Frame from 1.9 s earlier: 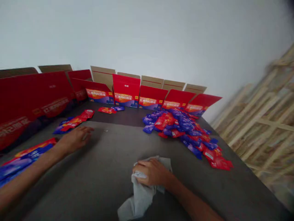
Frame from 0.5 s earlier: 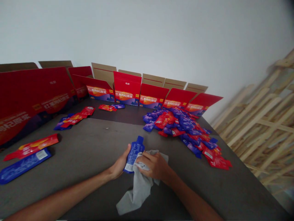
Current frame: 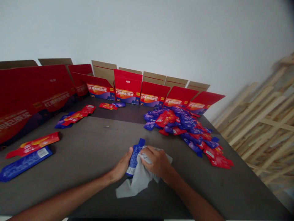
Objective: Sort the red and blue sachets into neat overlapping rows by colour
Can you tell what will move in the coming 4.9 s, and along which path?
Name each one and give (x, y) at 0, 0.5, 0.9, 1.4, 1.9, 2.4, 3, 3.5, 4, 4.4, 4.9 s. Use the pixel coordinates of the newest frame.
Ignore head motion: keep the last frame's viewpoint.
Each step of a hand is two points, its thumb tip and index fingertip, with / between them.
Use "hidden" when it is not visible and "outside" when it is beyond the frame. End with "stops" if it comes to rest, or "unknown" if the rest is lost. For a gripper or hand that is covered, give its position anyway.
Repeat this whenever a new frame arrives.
grey cloth: (142, 176) (141, 175) (140, 183) (140, 174) (138, 184) (139, 174) (140, 180) (142, 174) (142, 174) (141, 185) (139, 177)
blue sachet: (135, 158) (135, 160) (135, 157) (135, 160) (136, 158) (134, 160) (133, 150) (136, 158) (136, 158) (137, 157) (137, 160)
left hand: (133, 147)/(141, 152) (135, 149)/(145, 154) (134, 147)/(146, 153) (137, 152)/(148, 164) (135, 153)/(147, 156) (138, 152)/(146, 156) (134, 144)/(134, 141) (138, 150)/(141, 146) (139, 150)/(144, 154) (138, 151)/(144, 154) (141, 156)/(147, 162)
right hand: (141, 158)/(140, 154) (142, 156)/(141, 152) (135, 171)/(134, 164) (142, 156)/(141, 153) (135, 172)/(134, 164) (144, 155)/(142, 153) (140, 167)/(138, 163) (144, 157)/(142, 153) (144, 155)/(143, 151) (138, 170)/(136, 163) (144, 154)/(143, 152)

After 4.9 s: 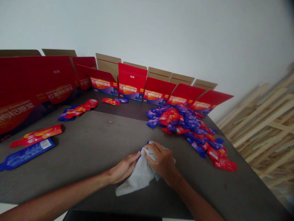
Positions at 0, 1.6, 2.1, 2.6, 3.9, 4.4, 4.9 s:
blue sachet: (139, 157) (142, 126) (165, 111) (161, 111) hidden hidden hidden
blue sachet: (28, 153) (28, 153) (28, 153) (28, 153) hidden hidden (102, 147)
left hand: (144, 153)/(150, 160) (141, 120)/(145, 123) (170, 106)/(168, 106) (162, 110)/(161, 108) unknown
right hand: (147, 151)/(145, 149) (141, 159)/(140, 153) (140, 159)/(140, 151) (141, 158)/(141, 152) (141, 161)/(139, 155) (140, 161)/(138, 155) (138, 162)/(137, 157)

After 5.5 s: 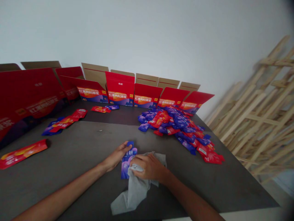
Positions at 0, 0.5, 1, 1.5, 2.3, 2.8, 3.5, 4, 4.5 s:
grey cloth: (137, 188) (137, 182) (137, 183) (141, 194) (140, 198) (138, 186) (135, 177) (133, 195) (136, 184)
blue sachet: (128, 160) (123, 167) (123, 168) (128, 163) (130, 163) (126, 170) (126, 160) (120, 167) (120, 169)
left hand: (134, 145)/(132, 147) (134, 150)/(132, 163) (133, 150)/(135, 162) (134, 154)/(134, 162) (134, 158)/(134, 162) (135, 155)/(138, 161) (131, 151)/(131, 150) (131, 149)/(139, 149) (132, 151)/(138, 151)
right hand: (133, 171)/(131, 164) (137, 160)/(135, 156) (136, 161)/(134, 157) (134, 178)/(131, 170) (131, 185)/(128, 177) (135, 165)/(133, 159) (138, 157)/(138, 156) (128, 182)/(126, 175) (135, 164)/(133, 159)

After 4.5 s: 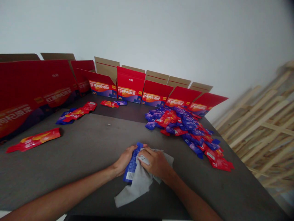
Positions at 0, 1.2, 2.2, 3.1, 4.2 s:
grey cloth: (141, 180) (141, 181) (140, 178) (140, 185) (149, 192)
right hand: (141, 160)/(139, 156) (141, 160)/(139, 155) (142, 158)/(140, 152) (138, 164)/(136, 158) (136, 167)/(139, 168)

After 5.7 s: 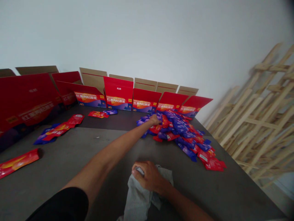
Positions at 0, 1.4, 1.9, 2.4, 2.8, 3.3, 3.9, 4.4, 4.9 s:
grey cloth: (139, 198) (139, 200) (139, 201) (139, 201) (135, 203) (134, 196) (132, 199) (134, 207) (133, 205)
red and orange sachet: (16, 163) hidden hidden (41, 147) (100, 159) (124, 178) (123, 178) (125, 174) (124, 174)
right hand: (133, 172)/(131, 174) (134, 174)/(133, 176) (134, 173)/(133, 175) (133, 174)/(133, 175) (136, 182)/(130, 175) (135, 173)/(130, 167) (133, 177)/(129, 170) (129, 191)/(125, 182) (130, 187)/(125, 179)

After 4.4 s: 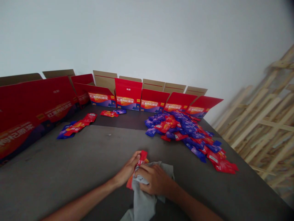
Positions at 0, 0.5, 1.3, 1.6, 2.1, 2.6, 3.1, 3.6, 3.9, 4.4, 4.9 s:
grey cloth: (144, 200) (143, 199) (142, 197) (141, 193) (143, 198) (145, 173) (140, 193) (141, 184) (143, 201) (143, 195) (143, 186)
left hand: (141, 154)/(144, 154) (138, 152)/(142, 150) (138, 154)/(146, 153) (140, 155)/(148, 155) (140, 154)/(145, 154) (142, 158)/(142, 153) (140, 157)/(141, 155) (141, 158)/(151, 162) (136, 154)/(146, 154) unknown
right hand: (139, 185)/(135, 177) (140, 182)/(135, 174) (141, 179)/(137, 172) (144, 171)/(140, 166) (142, 180)/(138, 174) (153, 155)/(150, 153) (142, 173)/(138, 169) (146, 164)/(142, 161) (141, 184)/(137, 178) (143, 175)/(139, 170) (146, 166)/(142, 162)

